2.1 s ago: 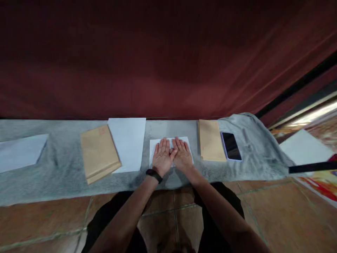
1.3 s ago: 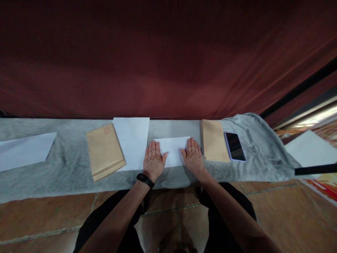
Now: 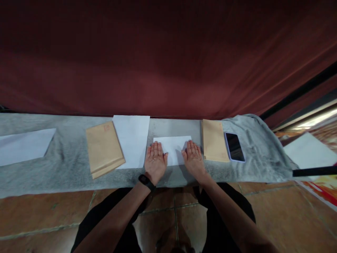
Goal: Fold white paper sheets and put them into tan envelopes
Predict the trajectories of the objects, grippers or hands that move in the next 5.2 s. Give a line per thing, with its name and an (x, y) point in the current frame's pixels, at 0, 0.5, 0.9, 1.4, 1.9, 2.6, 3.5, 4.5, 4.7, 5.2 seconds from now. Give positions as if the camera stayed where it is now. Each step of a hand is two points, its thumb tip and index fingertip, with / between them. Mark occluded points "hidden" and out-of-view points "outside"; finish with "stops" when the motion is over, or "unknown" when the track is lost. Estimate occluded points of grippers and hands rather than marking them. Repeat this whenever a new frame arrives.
folded white paper sheet: (173, 151) (174, 150) (174, 150) (174, 150) (174, 150) (179, 140) (173, 162) (175, 150) stops
left hand: (167, 154)/(160, 143) (172, 148)/(173, 138) (169, 147)/(164, 137) (166, 147)/(160, 137) (170, 151)/(166, 140) (168, 145)/(162, 132) (160, 152)/(166, 145) (162, 139)/(168, 144) (167, 154)/(167, 154) (163, 150)/(162, 153)
right hand: (183, 152)/(188, 142) (174, 146)/(175, 139) (180, 147)/(185, 137) (183, 149)/(186, 139) (186, 149)/(190, 140) (197, 138)/(195, 138) (181, 170)/(179, 171) (182, 150)/(180, 151) (183, 147)/(180, 145) (187, 150)/(188, 140)

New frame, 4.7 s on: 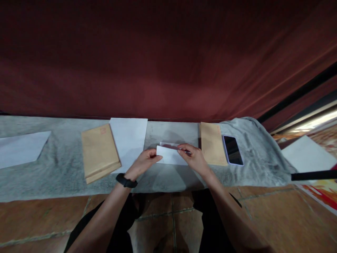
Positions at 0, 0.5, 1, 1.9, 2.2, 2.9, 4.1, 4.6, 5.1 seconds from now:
folded white paper sheet: (172, 155) (173, 155) (173, 153) (173, 154) (173, 154) (174, 154) (173, 154) (174, 155) (181, 145)
left hand: (164, 158)/(164, 158) (160, 153)/(159, 156) (162, 152)/(161, 155) (178, 165)/(172, 151) (173, 164)/(168, 150) (172, 160)/(174, 148) (163, 156)/(159, 146) (163, 154)/(155, 142) (171, 152)/(163, 141)
right hand: (180, 151)/(178, 148) (185, 154)/(186, 143) (186, 153)/(187, 143) (173, 165)/(171, 153) (177, 160)/(180, 148) (180, 158)/(182, 147) (179, 158)/(186, 147) (164, 171)/(173, 153) (188, 144)/(181, 141)

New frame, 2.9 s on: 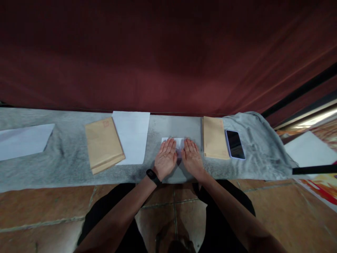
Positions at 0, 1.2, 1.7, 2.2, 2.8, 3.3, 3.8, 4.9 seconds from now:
folded white paper sheet: (176, 148) (175, 148) (176, 148) (183, 138) (177, 146) stops
left hand: (175, 153)/(176, 141) (166, 149)/(162, 139) (166, 147)/(158, 136) (173, 145)/(165, 134) (162, 146)/(167, 134) (178, 156)/(178, 146) (174, 154)/(171, 142) (175, 151)/(176, 140)
right hand: (183, 151)/(184, 141) (182, 151)/(189, 140) (167, 163)/(175, 146) (191, 137)/(183, 134) (189, 151)/(189, 141) (175, 150)/(173, 141) (179, 149)/(181, 139) (177, 148)/(177, 139)

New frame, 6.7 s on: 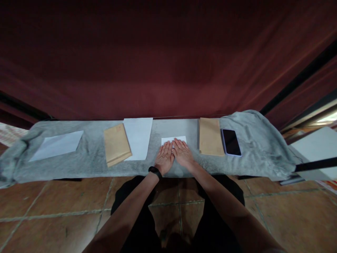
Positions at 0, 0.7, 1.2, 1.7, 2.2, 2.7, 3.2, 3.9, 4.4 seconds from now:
tan envelope: (116, 143) (116, 143) (116, 143) (116, 143) (116, 143) (116, 143) (109, 145) (154, 139) (154, 142)
left hand: (171, 155)/(171, 145) (174, 151)/(174, 141) (173, 148)/(167, 139) (165, 151)/(161, 142) (168, 160)/(166, 150) (119, 151)/(102, 152) (104, 155)/(100, 158) (163, 153)/(158, 154) (170, 156)/(169, 142)
right hand: (173, 150)/(173, 142) (176, 147)/(178, 138) (179, 146)/(183, 137) (181, 147)/(183, 138) (173, 149)/(174, 141) (173, 149)/(176, 140) (174, 149)/(176, 140) (167, 146)/(164, 144) (172, 144)/(169, 143)

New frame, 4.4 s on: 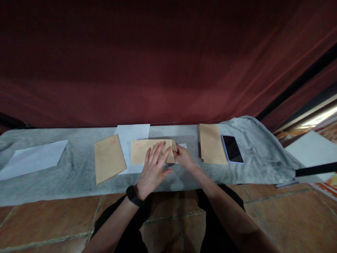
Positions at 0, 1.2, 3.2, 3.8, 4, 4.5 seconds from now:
folded white paper sheet: (182, 148) (182, 148) (182, 148) (182, 148) (182, 148) (172, 154)
tan envelope: (153, 152) (157, 155) (168, 166) (159, 158) (149, 153) (143, 154)
left hand: (171, 168)/(170, 152) (162, 164)/(167, 145) (166, 175)/(177, 157) (160, 166)/(168, 149) (152, 161)/(155, 141) (145, 164)/(146, 141)
right hand: (173, 153)/(169, 152) (182, 151)/(179, 151) unknown

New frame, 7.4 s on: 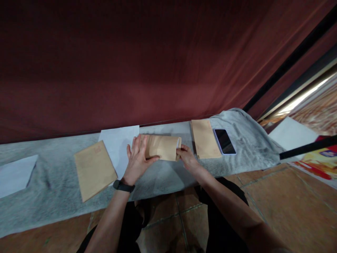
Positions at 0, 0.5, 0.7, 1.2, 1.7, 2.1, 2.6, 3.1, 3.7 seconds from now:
tan envelope: (157, 148) (161, 142) (164, 146) stops
left hand: (156, 156)/(146, 137) (162, 156)/(160, 150) (159, 160)/(159, 150) (161, 155)/(163, 146) (173, 143)/(174, 135) (172, 159)/(173, 149) (173, 174)/(176, 165) (168, 169)/(173, 167) (165, 165)/(171, 163)
right hand: (174, 151)/(174, 149) (175, 157)/(174, 153) (183, 149)/(182, 146) (169, 163)/(166, 153) (176, 158)/(167, 158) (179, 156)/(171, 156) (169, 156)/(165, 147) (169, 148)/(169, 139) (177, 164)/(175, 153)

